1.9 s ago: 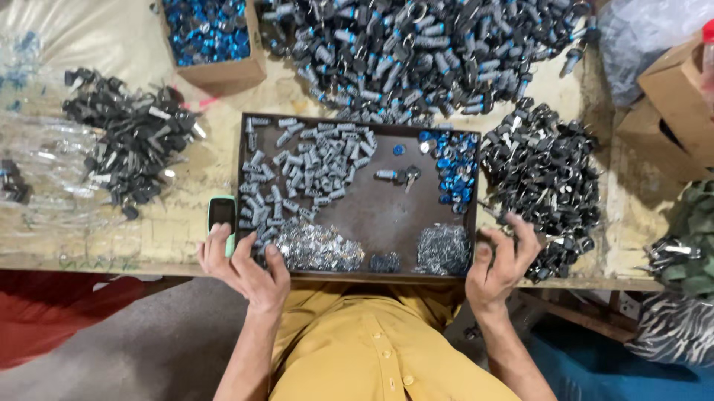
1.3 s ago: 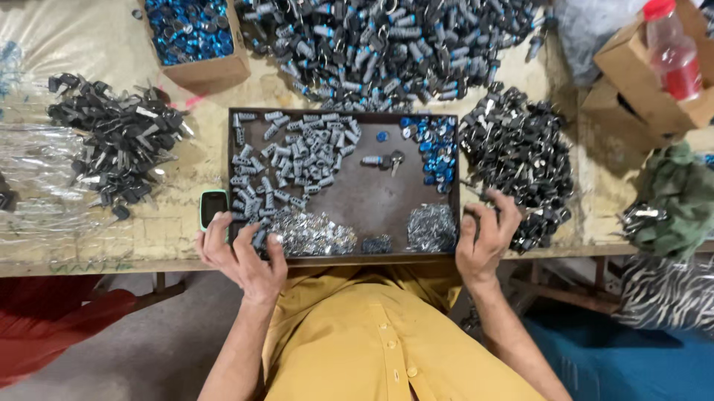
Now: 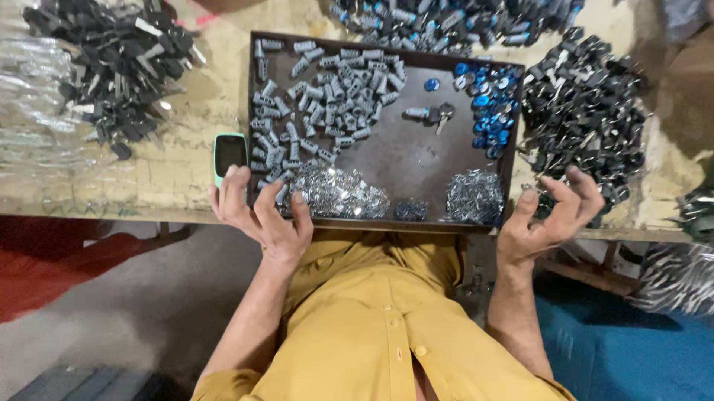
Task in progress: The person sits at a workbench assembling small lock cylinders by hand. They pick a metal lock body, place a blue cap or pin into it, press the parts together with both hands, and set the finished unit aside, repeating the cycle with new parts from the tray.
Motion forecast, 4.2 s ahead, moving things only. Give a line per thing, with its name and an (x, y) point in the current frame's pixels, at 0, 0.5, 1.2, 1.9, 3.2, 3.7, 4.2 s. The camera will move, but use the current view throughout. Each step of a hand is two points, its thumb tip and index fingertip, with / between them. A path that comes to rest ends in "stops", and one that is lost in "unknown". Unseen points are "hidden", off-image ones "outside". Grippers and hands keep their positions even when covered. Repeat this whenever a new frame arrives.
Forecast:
left hand: (293, 189)/(275, 182) (284, 205)/(269, 200) (345, 221)/(335, 208) (333, 228)/(328, 224) (369, 230)/(365, 229) (375, 236)/(368, 232) (376, 237)/(368, 233)
right hand: (531, 189)/(546, 179) (366, 196)/(355, 183) (361, 216)/(362, 207) (357, 230)/(349, 220) (444, 190)/(445, 180) (455, 187)/(459, 179) (446, 192)/(443, 183)

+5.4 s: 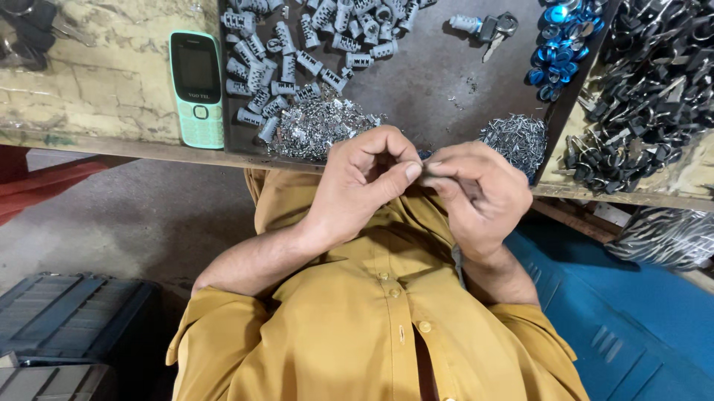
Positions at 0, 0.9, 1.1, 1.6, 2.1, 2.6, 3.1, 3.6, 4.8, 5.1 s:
grey slotted lock cylinder: hidden hidden hidden hidden hidden hidden hidden (385, 116) (409, 178) (410, 181)
left hand: (418, 168)/(413, 171) (394, 170)/(390, 170) (390, 174)/(386, 173) (421, 165)/(422, 172) (419, 166)/(421, 171) (422, 172)/(418, 172) (381, 132)/(376, 138) (364, 123)/(360, 128) (405, 179)/(380, 176) (405, 181)/(386, 176)
right hand: (428, 170)/(437, 165) (525, 163)/(534, 159) (526, 151)/(537, 154) (427, 173)/(446, 173) (426, 172)/(445, 174) (422, 173)/(443, 175) (425, 78)/(437, 49) (398, 121)/(403, 100) (413, 171)/(423, 165) (410, 177)/(424, 168)

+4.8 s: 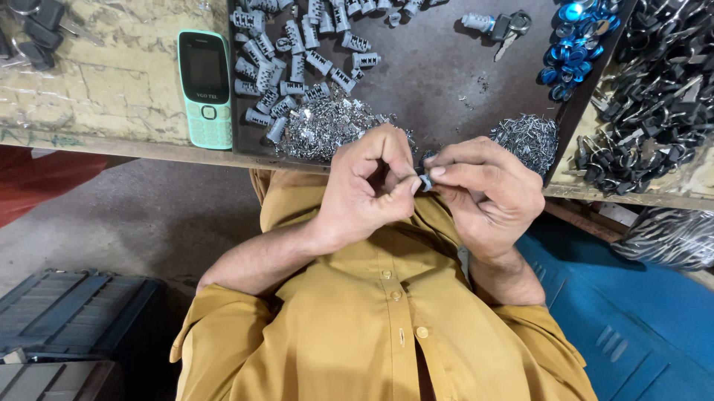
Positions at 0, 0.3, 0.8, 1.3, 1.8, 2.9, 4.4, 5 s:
grey slotted lock cylinder: (425, 182) (425, 184) (425, 175) (417, 157) hidden hidden hidden hidden
round blue metal cap: outside outside outside outside outside hidden (404, 174) (403, 142)
left hand: (420, 182)/(395, 179) (420, 184)/(401, 179) (415, 173)/(395, 170) (407, 175)/(412, 160) (384, 145)/(387, 130) (375, 136)/(378, 125) (405, 185)/(397, 132) (403, 150)/(402, 133)
right hand: (428, 173)/(440, 168) (426, 180)/(441, 172) (428, 174)/(439, 164) (406, 174)/(429, 153) outside outside (400, 216)/(412, 173) (522, 32)/(514, 16)

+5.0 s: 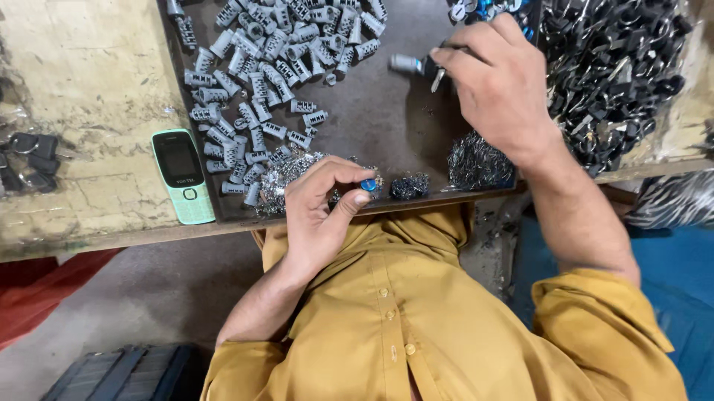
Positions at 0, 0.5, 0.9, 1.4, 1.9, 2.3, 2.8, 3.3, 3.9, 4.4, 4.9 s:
black-headed keys with a grey lock cylinder: (426, 67) (458, 183) (396, 220) (398, 211) (404, 195) (415, 218) hidden hidden hidden hidden hidden
grey slotted lock cylinder: hidden hidden hidden (374, 214) (364, 197) (388, 215) (384, 223) hidden hidden hidden hidden
round blue metal cap: (368, 185) (373, 194) (376, 223) (382, 216) (370, 205) (394, 220) (388, 228) (413, 227) hidden hidden hidden
left hand: (372, 191)/(368, 176) (378, 198)/(377, 179) (378, 221)/(381, 201) (384, 224)/(379, 202) (367, 195)/(375, 186) (383, 210)/(400, 205) (364, 219)/(381, 216) (357, 207)/(334, 172) (307, 191)/(297, 183) (291, 198)/(282, 195) (306, 200)/(298, 193)
right hand: (456, 62)/(442, 53) (451, 197)/(465, 184) (412, 221)/(407, 213) (400, 204)/(387, 173) (385, 208)/(378, 190) (369, 234)/(402, 198) (398, 215)/(388, 187) (426, 223)/(403, 213) (333, 174)/(314, 164) (329, 181)/(320, 175) (351, 180)/(338, 152)

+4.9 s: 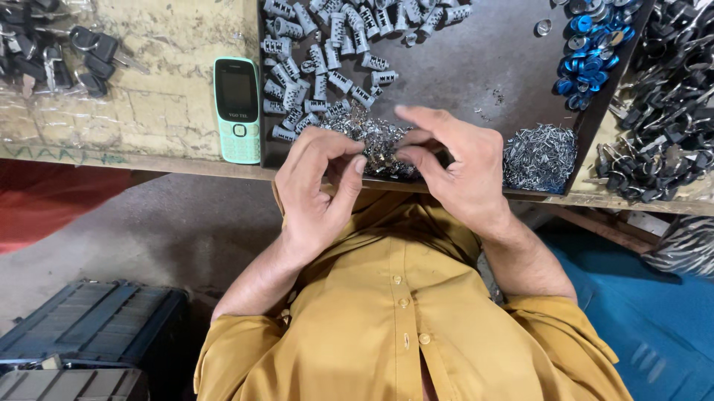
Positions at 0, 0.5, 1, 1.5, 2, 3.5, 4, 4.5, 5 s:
left hand: (362, 157)/(355, 148) (413, 216)/(411, 211) (414, 184)/(406, 181) (447, 190)/(440, 188) (460, 192)/(453, 191) (465, 196)/(460, 199) (463, 189)/(462, 193) (454, 187)/(449, 188) (390, 161)/(385, 163)
right hand: (410, 147)/(406, 114) (416, 216)/(429, 209) (499, 134)/(512, 123) (472, 185)/(480, 182) (477, 194)/(480, 189) (498, 204)/(509, 203) (471, 194)/(489, 192) (459, 192)/(476, 176) (415, 45)/(406, 22)

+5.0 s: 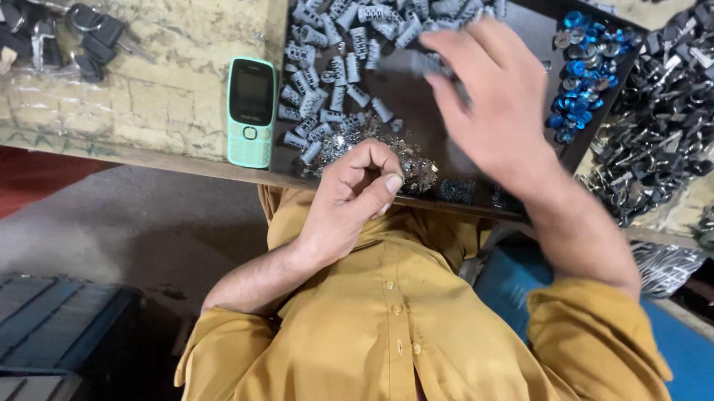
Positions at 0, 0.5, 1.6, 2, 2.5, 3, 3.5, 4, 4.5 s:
grey slotted lock cylinder: (426, 65) (444, 198) (444, 220) (440, 203) (441, 204) (441, 205) (442, 207) hidden hidden
round blue metal cap: (544, 75) (544, 75) (544, 75) (544, 75) (544, 75) (491, 142) (442, 202) (431, 206) (444, 192)
left hand: (398, 181)/(392, 182) (427, 197)/(421, 198) (433, 219)/(416, 216) (420, 208)/(434, 204) (415, 182)/(414, 180) (431, 199)/(430, 190) (442, 217)/(439, 211) (439, 214)/(433, 197) (448, 199)/(446, 185)
right hand: (431, 76)/(428, 55) (441, 196)/(454, 183) (461, 212)/(450, 198) (453, 202)/(451, 189) (516, 129)/(529, 110) (459, 181)/(467, 167) (448, 209)/(451, 188) (431, 237)/(441, 203) (513, 184)/(516, 160)

